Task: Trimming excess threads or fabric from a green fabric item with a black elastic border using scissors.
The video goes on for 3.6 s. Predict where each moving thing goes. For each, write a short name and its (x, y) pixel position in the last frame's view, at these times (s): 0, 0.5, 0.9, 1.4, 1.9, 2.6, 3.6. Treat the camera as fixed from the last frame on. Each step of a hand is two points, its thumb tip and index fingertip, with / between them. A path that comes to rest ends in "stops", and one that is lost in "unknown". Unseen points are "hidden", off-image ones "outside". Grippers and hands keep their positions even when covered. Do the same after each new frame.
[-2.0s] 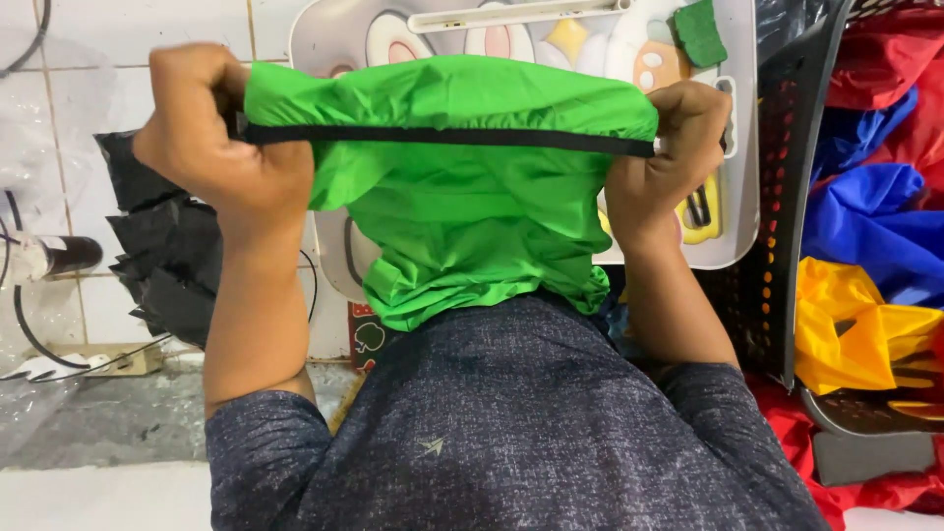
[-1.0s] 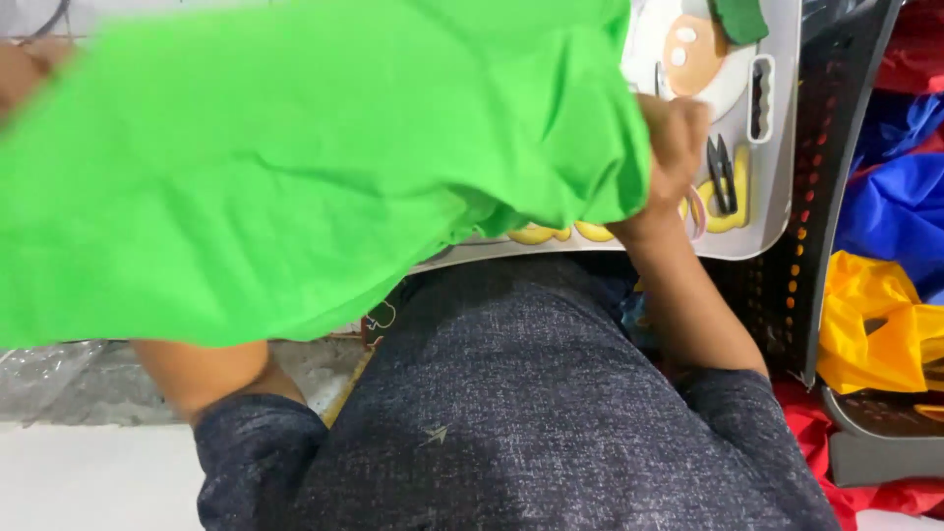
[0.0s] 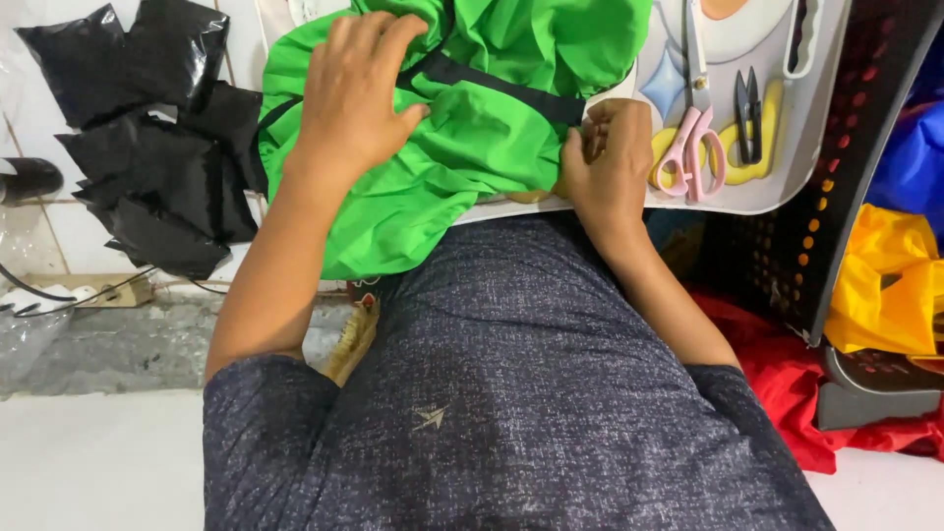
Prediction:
green fabric cover with black elastic border: (457, 118) (459, 104) (443, 120) (452, 117) (475, 150) (479, 179) (427, 81)
left hand: (422, 109)/(418, 36) (422, 71)/(411, 55) (372, 38)/(365, 50) (252, 10)/(253, 35) (360, 81)/(319, 88) (272, 86)/(368, 59) (310, 34)/(337, 24)
right hand: (584, 134)/(594, 126) (595, 121)/(609, 98) (564, 100)/(604, 50) (642, 52)/(667, 35) outside/(659, 13) (636, 5)/outside outside

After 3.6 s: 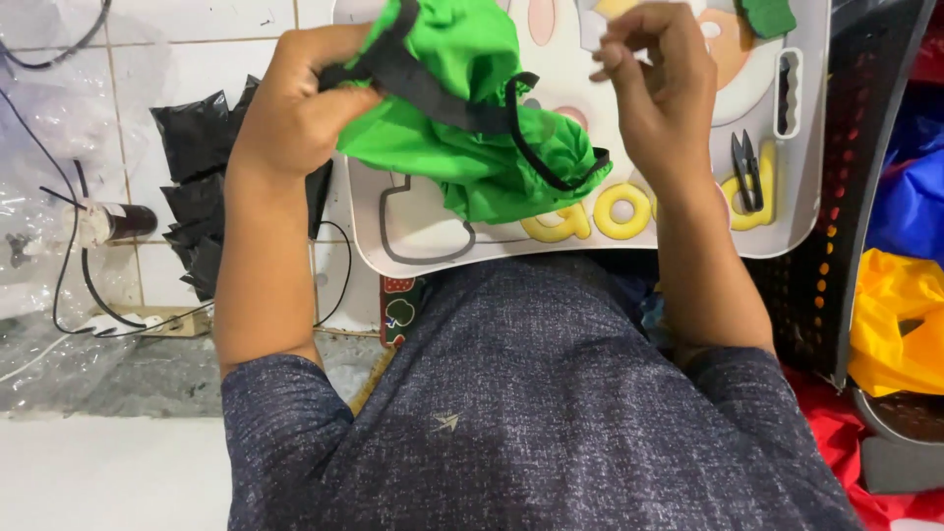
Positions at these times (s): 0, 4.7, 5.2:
green fabric cover with black elastic border: (469, 121) (561, 80) (514, 123)
right hand: (603, 44)/(613, 34) (930, 140)/(914, 117) (696, 269)/(680, 238)

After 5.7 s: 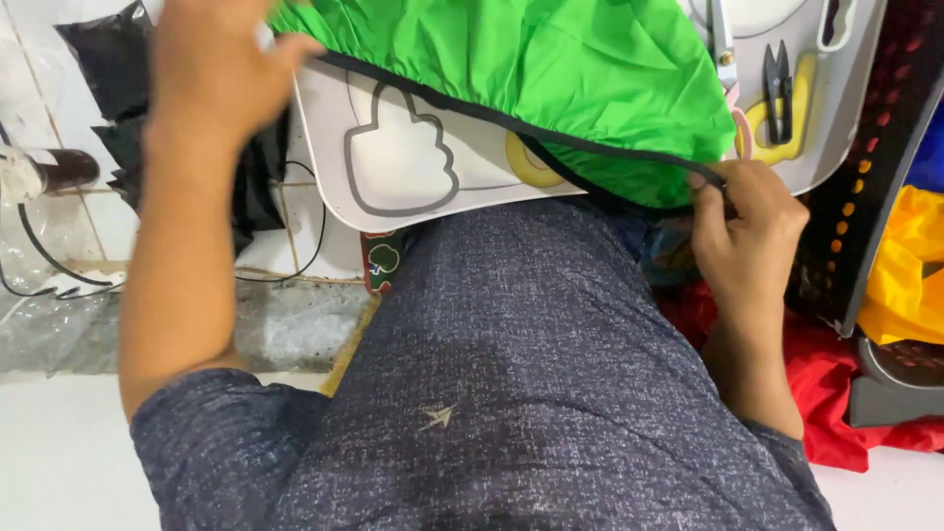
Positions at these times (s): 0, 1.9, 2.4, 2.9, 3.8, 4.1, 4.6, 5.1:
green fabric cover with black elastic border: (538, 74) outside outside outside (531, 22) (535, 18) outside outside
left hand: (362, 76)/(350, 42) outside unknown

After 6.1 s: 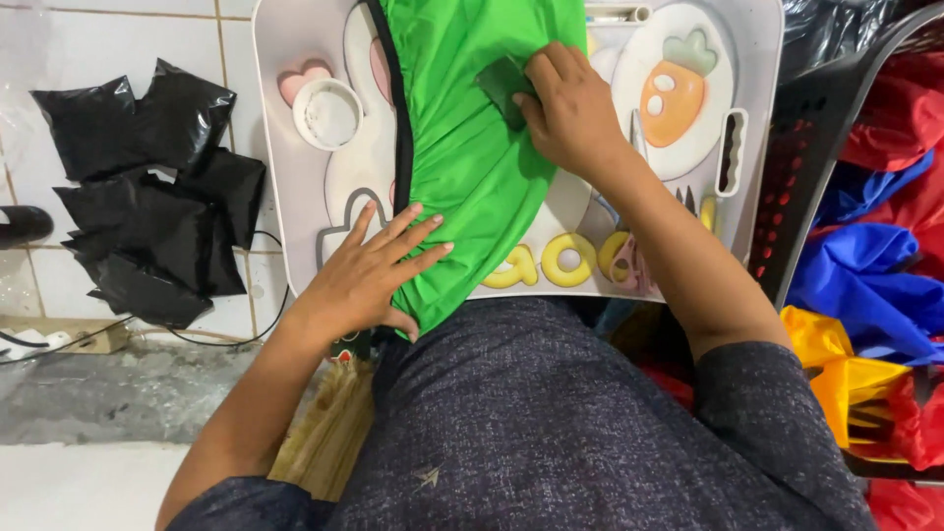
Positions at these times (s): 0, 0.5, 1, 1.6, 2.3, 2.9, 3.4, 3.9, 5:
green fabric cover with black elastic border: (472, 133) (483, 160) (470, 174) (467, 160) (477, 172) (480, 149) (488, 147) (486, 178) (488, 179)
small dark green scouring pad: (506, 89) (518, 186) (466, 122) (499, 160) (528, 98) (527, 188) (518, 197) (522, 212) (540, 154)
left hand: (415, 341)/(450, 246) (449, 303)/(452, 236) (431, 313)/(438, 246) (404, 305)/(408, 240) (452, 298)/(457, 231) (434, 116)/(410, 81) (436, 114)/(413, 93) (452, 120)/(415, 113) (435, 148)/(414, 125)
right hand: (523, 97)/(538, 86) (523, 198)/(533, 191) (485, 129)/(484, 123) (509, 162)/(521, 152) (537, 127)/(550, 123) (538, 201)/(551, 192) (528, 210)/(543, 207) (536, 217)/(548, 212) (562, 163)/(575, 164)

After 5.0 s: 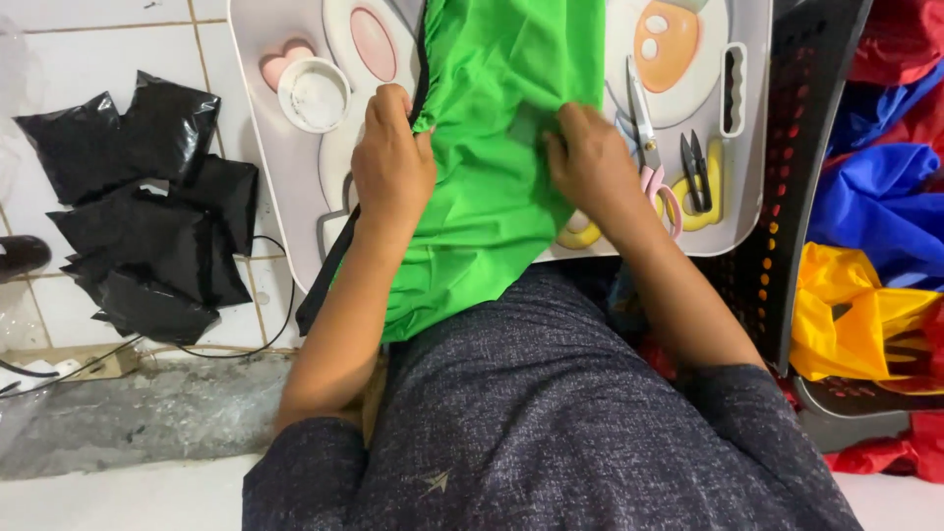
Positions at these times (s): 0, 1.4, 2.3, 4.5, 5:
green fabric cover with black elastic border: (487, 155) (500, 141) (499, 138) (486, 136) (495, 136)
small dark green scouring pad: (537, 124) outside outside (748, 5) (748, 5)
left hand: (431, 130)/(408, 107) (471, 130)/(483, 86) (483, 140)/(491, 76) (250, 256)/(319, 259) (242, 234)/(239, 220)
right hand: (559, 131)/(573, 129) (602, 54)/(621, 33) (695, 36)/(688, 21) unknown

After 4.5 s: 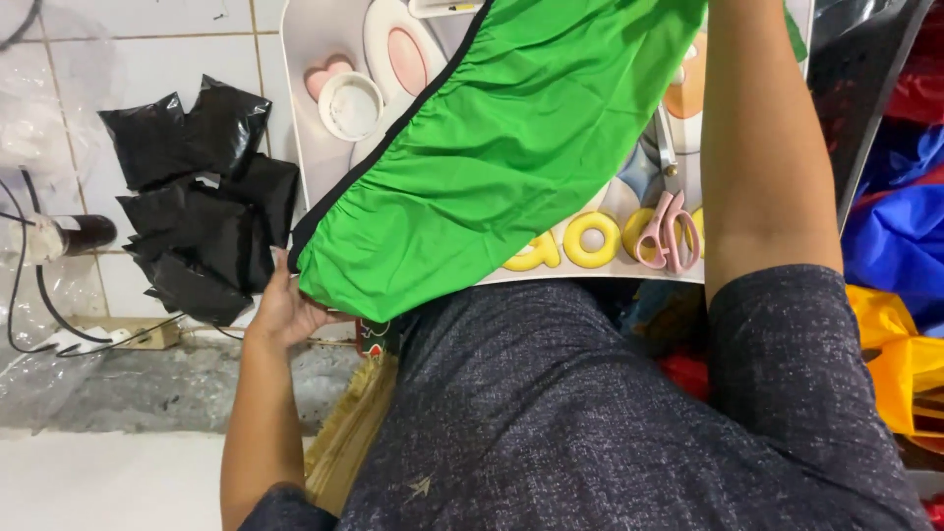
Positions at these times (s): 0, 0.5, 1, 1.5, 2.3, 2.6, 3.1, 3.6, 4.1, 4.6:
green fabric cover with black elastic border: (509, 148) (515, 149) (452, 164) (461, 155) (443, 136) (485, 100) (513, 109) (511, 97) (497, 115) (498, 111)
left hand: (276, 247)/(341, 255) (270, 227)/(268, 213) (296, 188)/(309, 174) (345, 171)/(339, 165) (319, 209)/(329, 213) (425, 236)/(399, 199) (381, 74)/(396, 4) (368, 121)/(398, 62) (360, 108)/(370, 104) (355, 133)/(362, 118)

